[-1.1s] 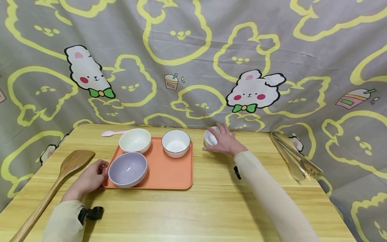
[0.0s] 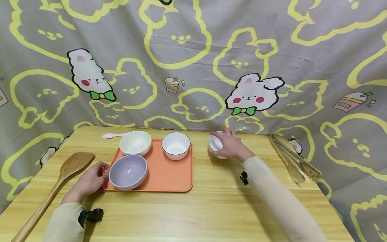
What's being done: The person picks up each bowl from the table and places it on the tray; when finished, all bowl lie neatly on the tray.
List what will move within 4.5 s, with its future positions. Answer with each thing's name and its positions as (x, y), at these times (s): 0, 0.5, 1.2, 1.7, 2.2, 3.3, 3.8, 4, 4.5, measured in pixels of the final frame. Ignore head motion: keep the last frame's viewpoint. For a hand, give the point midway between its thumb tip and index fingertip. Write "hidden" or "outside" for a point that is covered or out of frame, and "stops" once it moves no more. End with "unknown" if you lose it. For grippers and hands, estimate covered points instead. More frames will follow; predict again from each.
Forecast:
small white bowl: (220, 145) (223, 152) (216, 162) (206, 167) (193, 171) (172, 174) (169, 173) (168, 173) hidden
right hand: (212, 144) (215, 155) (210, 167) (199, 173) (186, 179) (164, 182) (159, 179) (158, 178) unknown

